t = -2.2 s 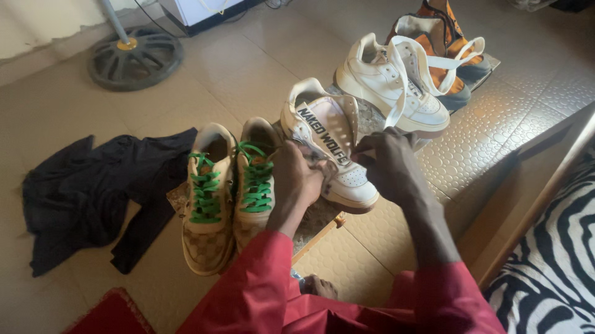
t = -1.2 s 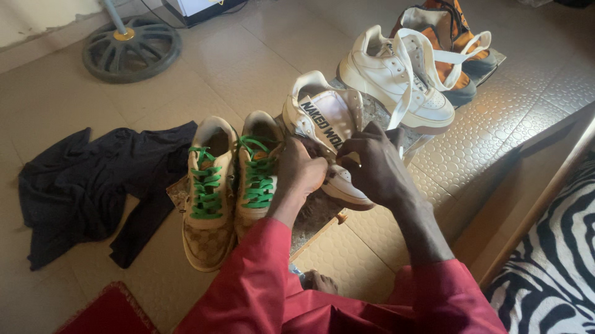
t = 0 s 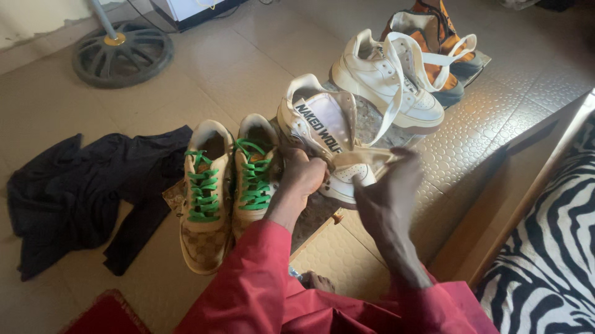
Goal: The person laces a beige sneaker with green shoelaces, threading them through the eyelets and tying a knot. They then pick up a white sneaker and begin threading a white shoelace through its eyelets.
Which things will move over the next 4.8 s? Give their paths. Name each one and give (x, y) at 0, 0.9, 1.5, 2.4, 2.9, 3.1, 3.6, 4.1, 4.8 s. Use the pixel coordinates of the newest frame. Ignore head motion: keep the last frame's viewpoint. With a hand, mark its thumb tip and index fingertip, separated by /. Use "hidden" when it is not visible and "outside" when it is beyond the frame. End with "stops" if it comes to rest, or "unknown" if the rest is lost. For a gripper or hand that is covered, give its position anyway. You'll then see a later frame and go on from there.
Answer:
white flat shoelace: (372, 151) (361, 155) (361, 142) (359, 144) (348, 148) (353, 152) (353, 151) (369, 129) (371, 128)
left hand: (323, 164)/(314, 147) (313, 173)/(305, 156) (324, 176)/(318, 158) (300, 173)/(302, 192) (277, 173)/(285, 190) (257, 188)/(269, 209) (269, 213)/(269, 221) (348, 155)/(339, 121) (343, 155)/(335, 139)
right hand: (354, 175)/(391, 151) (325, 182)/(377, 123) (331, 171)/(339, 160) (338, 165)/(352, 152) (332, 169)/(353, 156) (333, 168)/(351, 159) (361, 156)/(364, 153) (353, 150)/(357, 144) (368, 128)/(366, 149)

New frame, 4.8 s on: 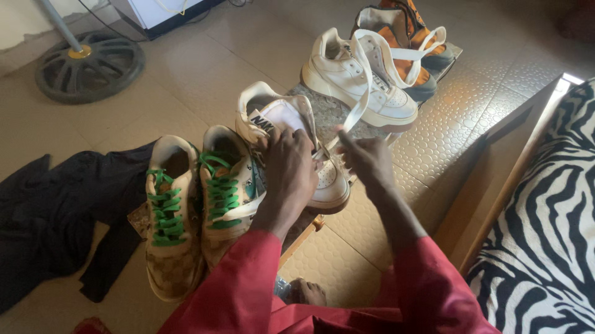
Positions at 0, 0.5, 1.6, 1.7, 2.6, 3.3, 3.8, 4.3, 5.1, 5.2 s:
white flat shoelace: (342, 133) (348, 137) (334, 138) (331, 140) (338, 129) (349, 126) stops
left hand: (315, 162)/(304, 147) (309, 158)/(302, 140) (319, 158)/(308, 153) (320, 160)/(308, 158) (322, 149)/(312, 157) (334, 134)/(305, 122) (323, 154)/(317, 159) (315, 192)/(298, 200) (321, 158)/(318, 141) (320, 161)/(318, 147)
right hand: (338, 133)/(339, 154) (343, 141)/(336, 142) (326, 159)/(331, 152) (327, 159)/(335, 152) (330, 153)/(336, 156) (332, 148)/(336, 150) (333, 144)/(340, 147) (336, 142)/(342, 144) (332, 144)/(337, 147) (332, 145)/(339, 149)

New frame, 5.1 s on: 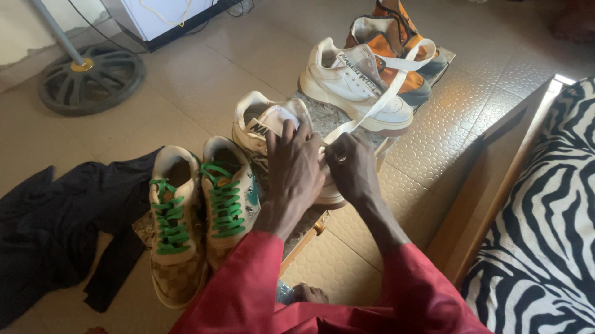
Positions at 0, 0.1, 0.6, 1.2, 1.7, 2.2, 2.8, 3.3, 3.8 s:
white flat shoelace: (342, 131) (342, 131) (335, 134) (327, 154) (320, 162) (315, 171) (307, 175) (237, 175) (210, 184)
left hand: (317, 163)/(313, 146) (316, 167)/(313, 153) (320, 177)/(305, 184) (288, 183)/(279, 180) (297, 185)/(290, 184) (295, 175)/(287, 177) (229, 163)/(235, 176) (40, 146)/(45, 160) (90, 120)/(105, 140)
right hand: (327, 149)/(333, 152) (327, 150)/(334, 153) (329, 150)/(338, 149) (331, 149)/(335, 149) (319, 183)/(330, 142) (310, 189)/(330, 151) (299, 182)/(327, 154) (297, 184)/(332, 152) (295, 188)/(332, 148)

